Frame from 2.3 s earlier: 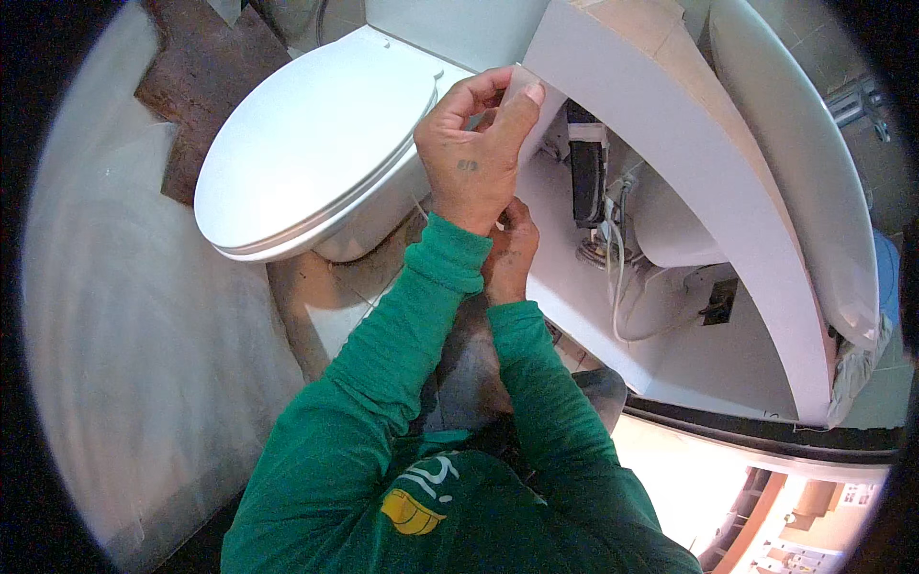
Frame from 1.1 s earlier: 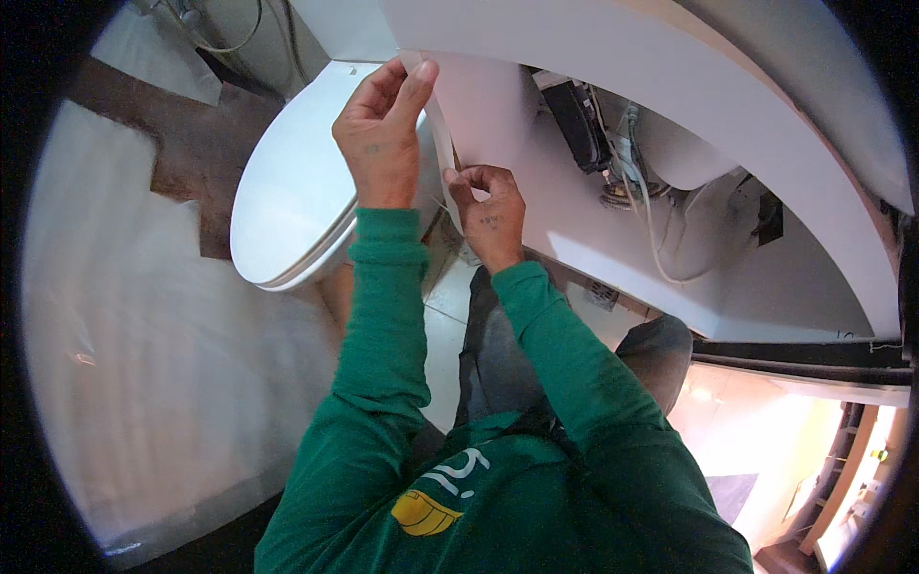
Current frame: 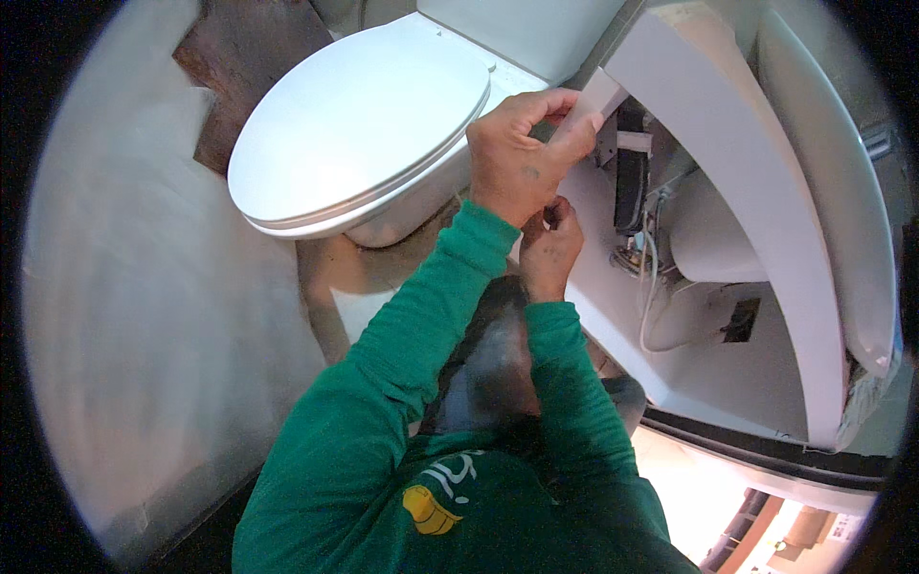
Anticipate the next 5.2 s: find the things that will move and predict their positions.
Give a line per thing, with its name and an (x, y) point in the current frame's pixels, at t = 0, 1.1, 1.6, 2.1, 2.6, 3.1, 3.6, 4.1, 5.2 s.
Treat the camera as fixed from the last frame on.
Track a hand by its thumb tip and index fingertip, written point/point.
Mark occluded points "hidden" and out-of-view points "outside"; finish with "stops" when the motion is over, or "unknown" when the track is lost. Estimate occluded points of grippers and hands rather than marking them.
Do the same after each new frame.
white edge banding strip: (589, 103) (555, 153) (546, 159) (554, 156) (561, 151) (559, 151) (558, 148) stops
left hand: (588, 119)/(573, 98) (556, 178)/(534, 152) (545, 184)/(529, 158) (563, 169)/(543, 146) (563, 166)/(544, 147) (566, 169)/(549, 148) (562, 170)/(543, 144) (561, 168)/(545, 145) (556, 174)/(540, 148)
right hand: (525, 197)/(530, 198) (535, 206)/(537, 202) (510, 218)/(518, 217) (493, 228)/(503, 214) (497, 240)/(502, 222) (635, 120)/(627, 115) (623, 114)/(624, 110) (623, 112)/(621, 106) (595, 90)/(597, 108)

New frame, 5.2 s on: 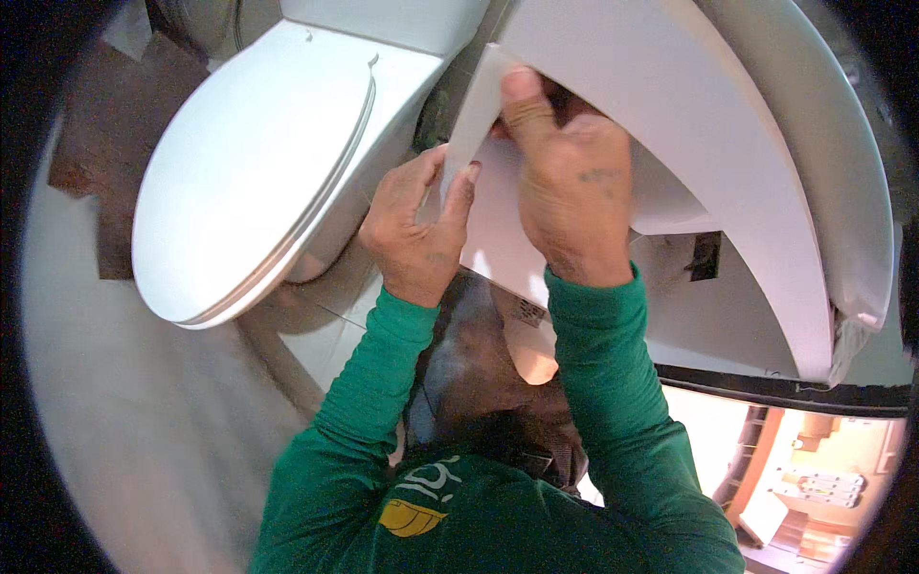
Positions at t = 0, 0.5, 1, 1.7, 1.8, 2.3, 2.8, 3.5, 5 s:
white edge banding strip: (462, 143) (447, 132) (451, 137) (460, 138) (457, 136) (468, 142) (465, 150) (467, 144) (450, 152)
left hand: (471, 175)/(446, 150) (448, 158)/(429, 136) (455, 158)/(432, 135) (458, 171)/(435, 141) (461, 167)/(436, 139) (477, 162)/(453, 144) (482, 163)/(455, 144) (475, 161)/(448, 141) (460, 174)/(431, 148)
right hand: (497, 75)/(505, 91) (473, 110)/(473, 114) (470, 84)/(491, 85) (499, 64)/(506, 67) (494, 63)/(508, 67) (517, 104)/(529, 108) (514, 64)/(523, 73) (501, 181)/(500, 167) (420, 255)/(406, 257)

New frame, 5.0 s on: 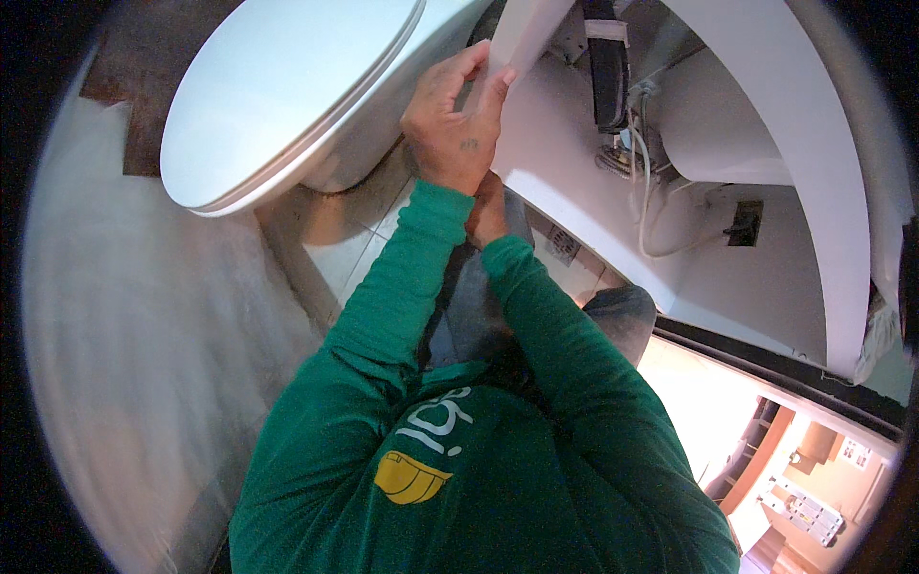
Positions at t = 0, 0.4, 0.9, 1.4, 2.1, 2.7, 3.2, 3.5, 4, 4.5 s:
white edge banding strip: (500, 60) (521, 52) (511, 60) (544, 38) (509, 81) (499, 89) (497, 94) (501, 90) (519, 67) (496, 96)
left hand: (510, 75)/(481, 47) (516, 74)/(496, 51) (517, 78)/(491, 54) (545, 52)/(518, 24) (504, 104)/(484, 84) (497, 119)/(476, 93) (495, 123)/(473, 106) (494, 119)/(475, 107) (521, 90)/(490, 74) (458, 129)/(449, 113)
right hand: (460, 165)/(444, 167) (462, 161)/(456, 168) (459, 160)/(456, 156) (461, 168)/(467, 152) (460, 165)/(462, 158) (474, 157)/(466, 160) (475, 160)/(468, 162) (479, 155)/(470, 156) (475, 154)/(465, 157) (463, 150)/(463, 160)

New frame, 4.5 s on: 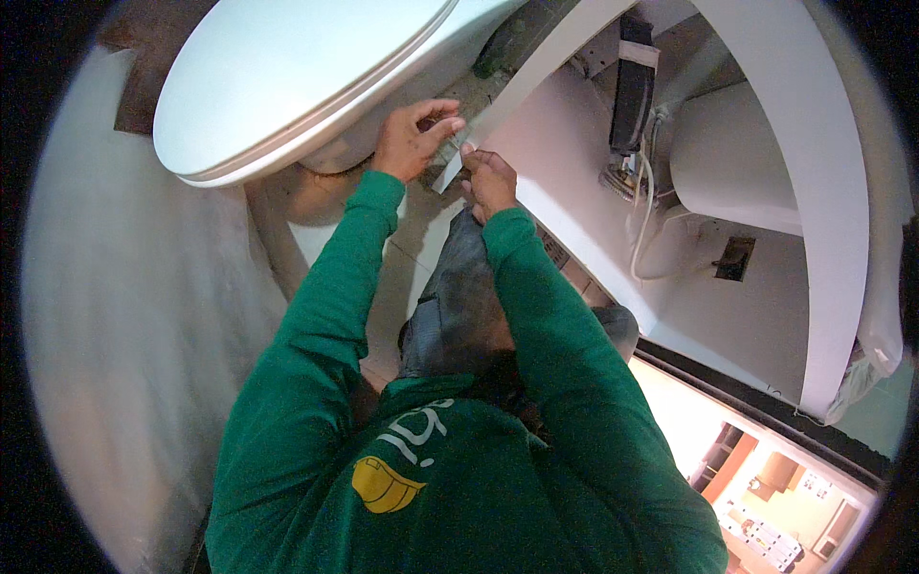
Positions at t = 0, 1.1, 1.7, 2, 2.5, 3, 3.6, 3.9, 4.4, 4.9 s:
white edge banding strip: (508, 98) (494, 106) (497, 113) (519, 107) (508, 108) (516, 102) (434, 61) (422, 47) (503, 62) (538, 86)
crumpled white rag: (854, 387) (854, 387) (854, 387) (854, 387) (854, 387) (854, 387) (854, 387) (854, 387) (861, 353) (809, 433)
left hand: (469, 127)/(461, 108) (473, 138)/(471, 133) (466, 167)/(449, 153) (482, 160)/(468, 143) (454, 165)/(447, 158) (473, 162)/(456, 150) (450, 155)/(442, 147) (441, 138)/(439, 126) (503, 115)/(481, 94) outside
right hand: (467, 148)/(464, 157) (452, 174)/(449, 177) (443, 168)/(455, 170) (456, 161)/(467, 161) (445, 179)/(449, 184) (456, 164)/(465, 170) (444, 180)/(436, 187) (712, 417)/(722, 328) (858, 347)/(876, 361) (817, 441)/(826, 424)

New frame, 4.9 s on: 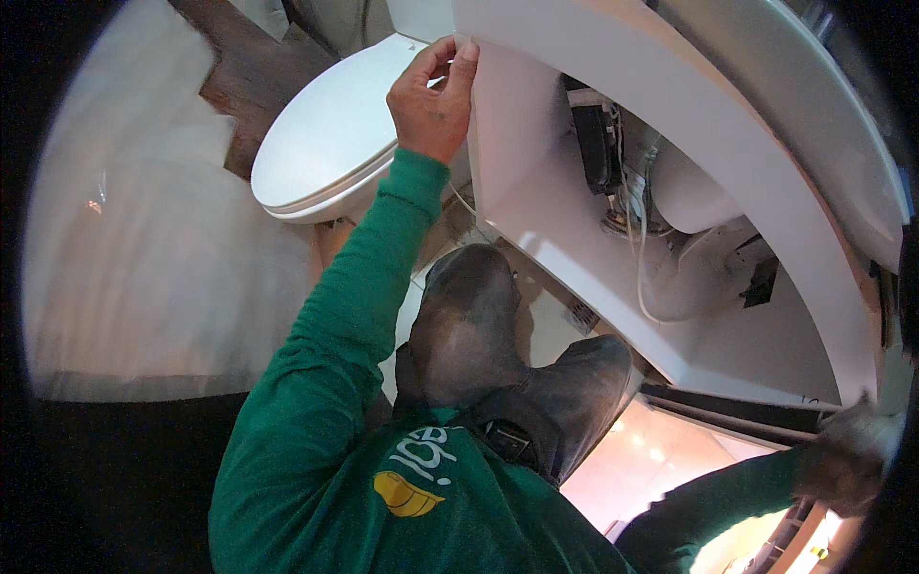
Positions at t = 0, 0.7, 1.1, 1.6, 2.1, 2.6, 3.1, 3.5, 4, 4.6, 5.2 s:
white edge banding strip: (471, 136) (465, 45) (490, 44) (503, 38) (504, 28) (491, 34) (498, 106) (487, 101) (491, 117) (494, 128) (496, 37)
crumpled white rag: (862, 435) (476, 116) (494, 120) (515, 105) (535, 103) (571, 124) (549, 107) (527, 97) (535, 104) (542, 106) (551, 106)
left hand: (477, 52)/(462, 44) (462, 62)/(463, 57) (479, 56)/(478, 58) (491, 52)/(490, 54) (494, 37)/(496, 41) (500, 37)/(489, 37) (496, 39)/(501, 35) (487, 36)/(493, 34) (484, 41)/(496, 34) (501, 41)/(505, 31) (504, 56)/(489, 45)
right hand: (870, 435)/(880, 412) (486, 76)/(499, 68) (494, 72)/(509, 69) (515, 57)/(520, 56) (534, 52)/(543, 42) (556, 76)/(553, 73) (530, 41)/(541, 41) (530, 40)/(531, 43) (531, 52)/(544, 38) (533, 50)/(552, 32) (531, 45)/(546, 31)

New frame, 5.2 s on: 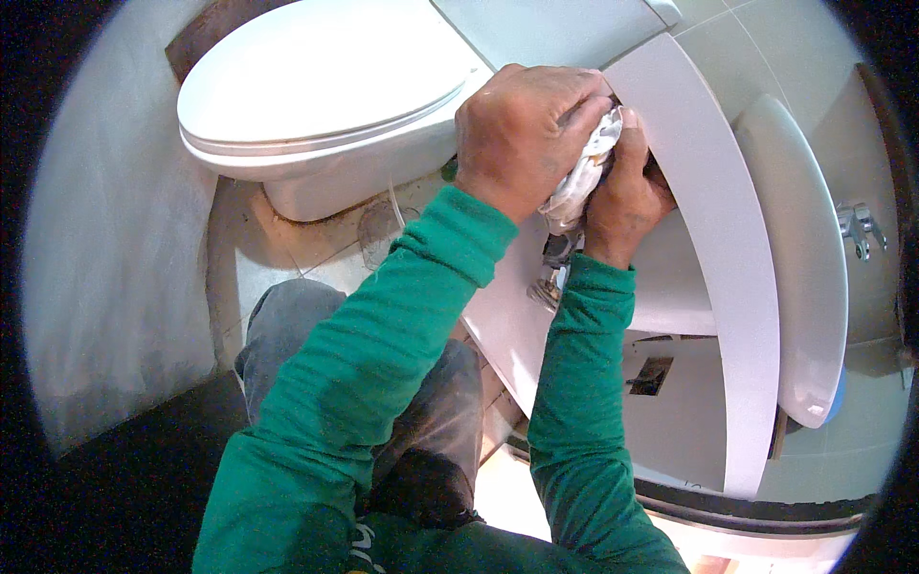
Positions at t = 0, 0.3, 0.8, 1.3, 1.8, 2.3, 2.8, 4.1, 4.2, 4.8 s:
white edge banding strip: (609, 86) (604, 84) (595, 79) (580, 80) (565, 82) (504, 165) (492, 148) (524, 100) (526, 96) (493, 112)
crumpled white rag: (584, 172) (587, 173) (582, 168) (539, 242) (442, 331) (435, 376) (416, 371) (501, 302) stops
left hand: (599, 107)/(596, 88) (595, 105)/(595, 88) (587, 104)/(588, 86) (605, 110)/(596, 75) (587, 83)/(568, 50) (577, 65)/(568, 47) (559, 55)/(555, 35) (553, 123)/(529, 105) (544, 122)/(523, 111) (526, 124)/(503, 108)
right hand: (626, 115)/(638, 107) (622, 113)/(635, 106) (619, 118)/(630, 105) (581, 204)/(587, 196) (465, 292)/(468, 276) (459, 345)/(454, 330) (438, 345)/(436, 325) (426, 269)/(420, 271) (430, 253)/(428, 255) (377, 245)/(378, 240)

